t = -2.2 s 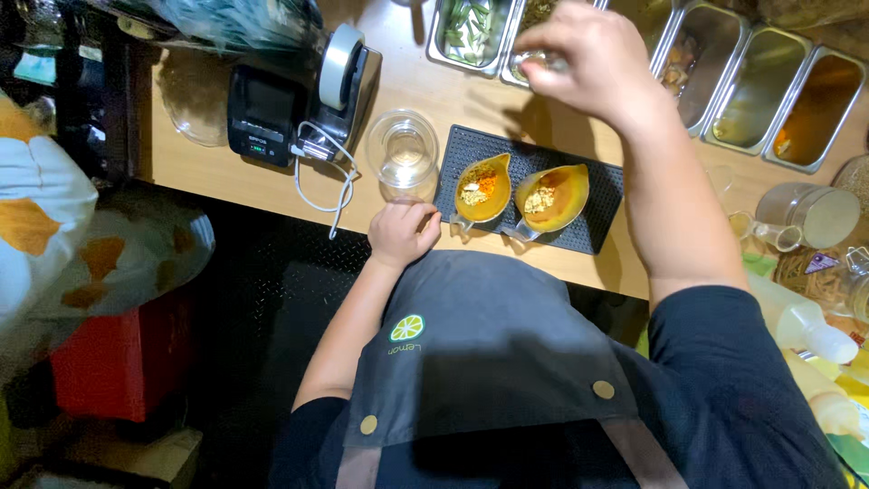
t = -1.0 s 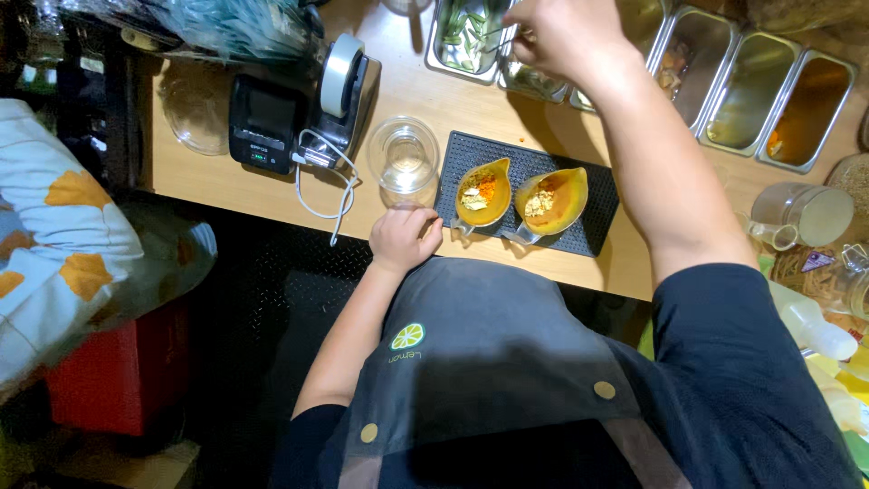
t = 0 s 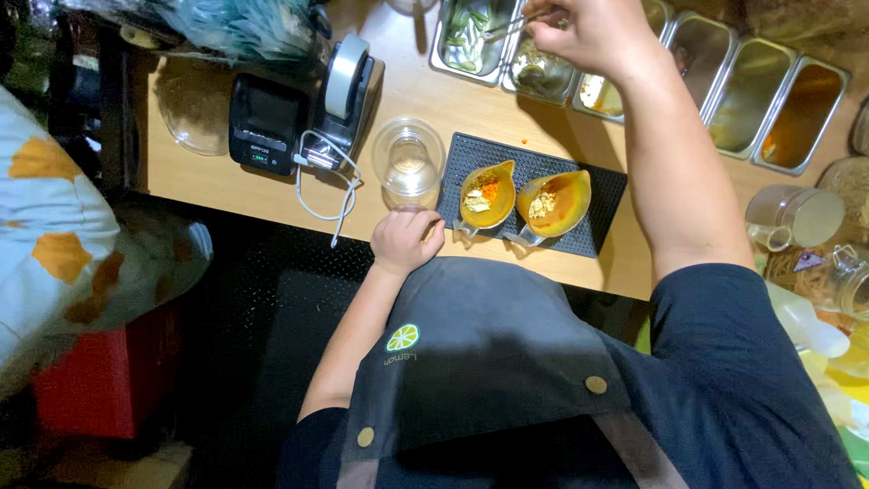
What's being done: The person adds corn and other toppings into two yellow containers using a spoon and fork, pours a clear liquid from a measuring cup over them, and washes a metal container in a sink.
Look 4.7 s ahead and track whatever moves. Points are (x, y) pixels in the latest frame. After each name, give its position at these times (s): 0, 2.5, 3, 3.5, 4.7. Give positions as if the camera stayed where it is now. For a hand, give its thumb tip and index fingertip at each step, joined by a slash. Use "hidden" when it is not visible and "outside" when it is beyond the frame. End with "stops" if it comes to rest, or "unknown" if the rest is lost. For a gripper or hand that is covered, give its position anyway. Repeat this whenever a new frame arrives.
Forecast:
metal tongs: (508, 27) (677, 62) hidden hidden (594, 197)
right hand: (538, 34)/(535, 16) (701, 61)/(703, 61) unknown

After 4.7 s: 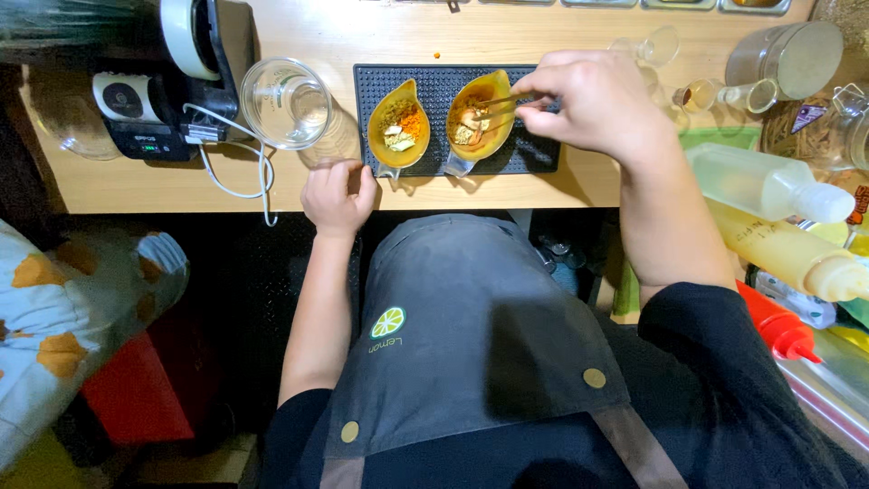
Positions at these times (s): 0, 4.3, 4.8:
metal tongs: (508, 105) (508, 62) hidden
right hand: (526, 118)/(522, 99) (532, 58)/(520, 41) unknown

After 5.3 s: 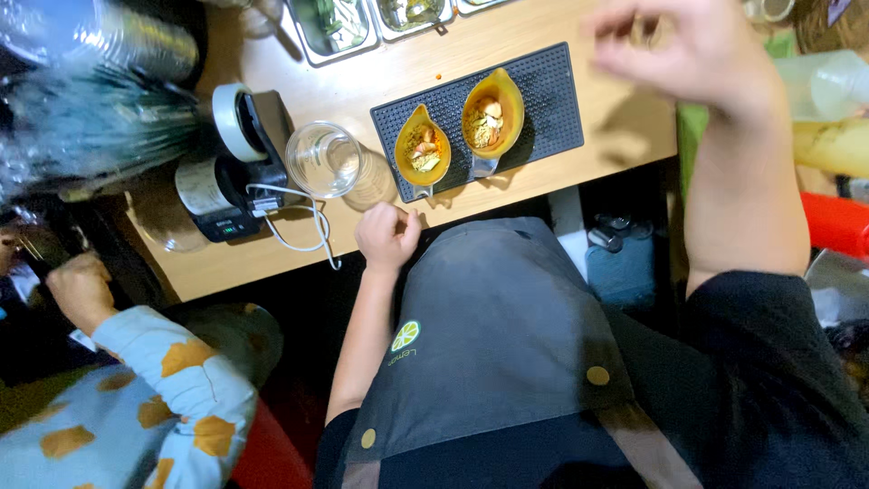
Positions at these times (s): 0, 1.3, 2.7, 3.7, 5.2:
clear plastic measuring cup: hidden (787, 321) (735, 300) (767, 292) (759, 298)
left hand: (417, 209)/(401, 224) (820, 341)/outside (494, 242)/(501, 220) stops
right hand: (614, 137)/(601, 112) (748, 351)/(766, 350) (739, 326)/(771, 325) (746, 325)/(772, 327) unknown

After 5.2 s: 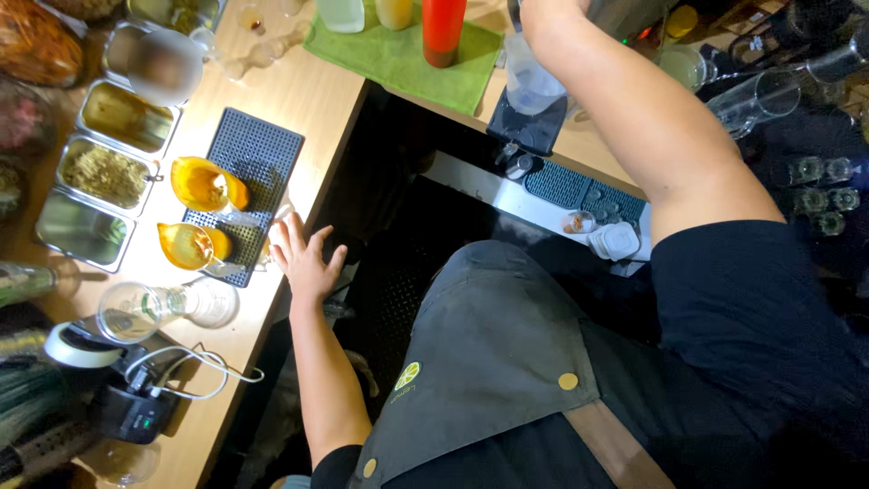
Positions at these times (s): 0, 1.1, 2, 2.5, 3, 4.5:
small yellow pitcher: (191, 246) (191, 246) (216, 254) (330, 286) (338, 279) (234, 269)
clear plastic measuring cup: (532, 79) (540, 67) (459, 168) (352, 269) (341, 256) (388, 158)
left hand: (344, 248)/(328, 229) (343, 244)/(329, 224) (247, 276)/(258, 273) (348, 310)/(351, 309) (352, 306)/(357, 303) (260, 296)/(272, 293)

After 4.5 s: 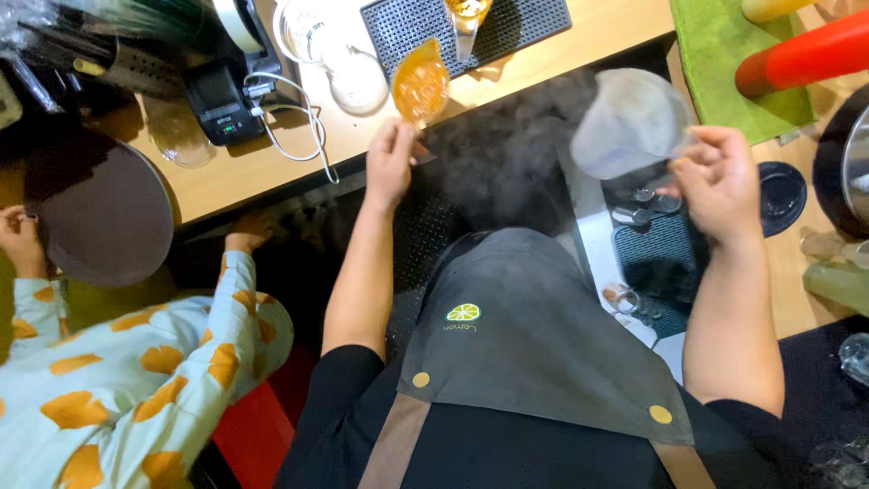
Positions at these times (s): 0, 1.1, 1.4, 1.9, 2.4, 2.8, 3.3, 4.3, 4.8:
small yellow pitcher: (421, 86) (402, 23) stops
clear plastic measuring cup: (630, 125) (824, 189) stops
left hand: (409, 127)/(418, 134) (709, 201)/(737, 185) outside (836, 183)/outside (711, 196)/(717, 159) (665, 243)/(684, 216) (586, 336)/(597, 318) (604, 270)/(604, 263) (604, 256)/(603, 249)
right hand: (679, 163)/(695, 137) (774, 234)/(820, 225) outside outside outside outside (617, 348)/(610, 337) unknown

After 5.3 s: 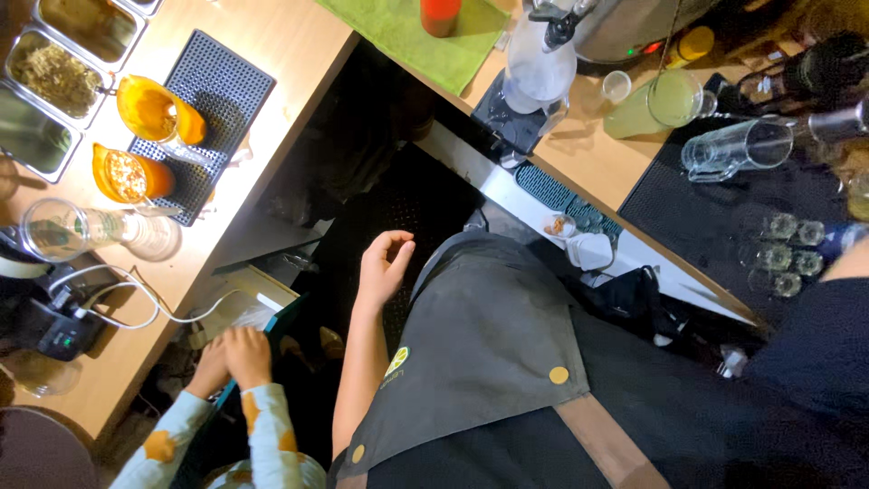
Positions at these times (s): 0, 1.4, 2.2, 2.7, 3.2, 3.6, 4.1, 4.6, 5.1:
clear plastic measuring cup: (539, 68) (548, 81) (343, 120) (187, 76) (156, 67) (145, 64) (140, 64) (136, 67) (127, 72)
left hand: (413, 241)/(411, 234) (571, 31)/(570, 28) (195, 242)/(186, 231) (178, 228)/(168, 224) stops

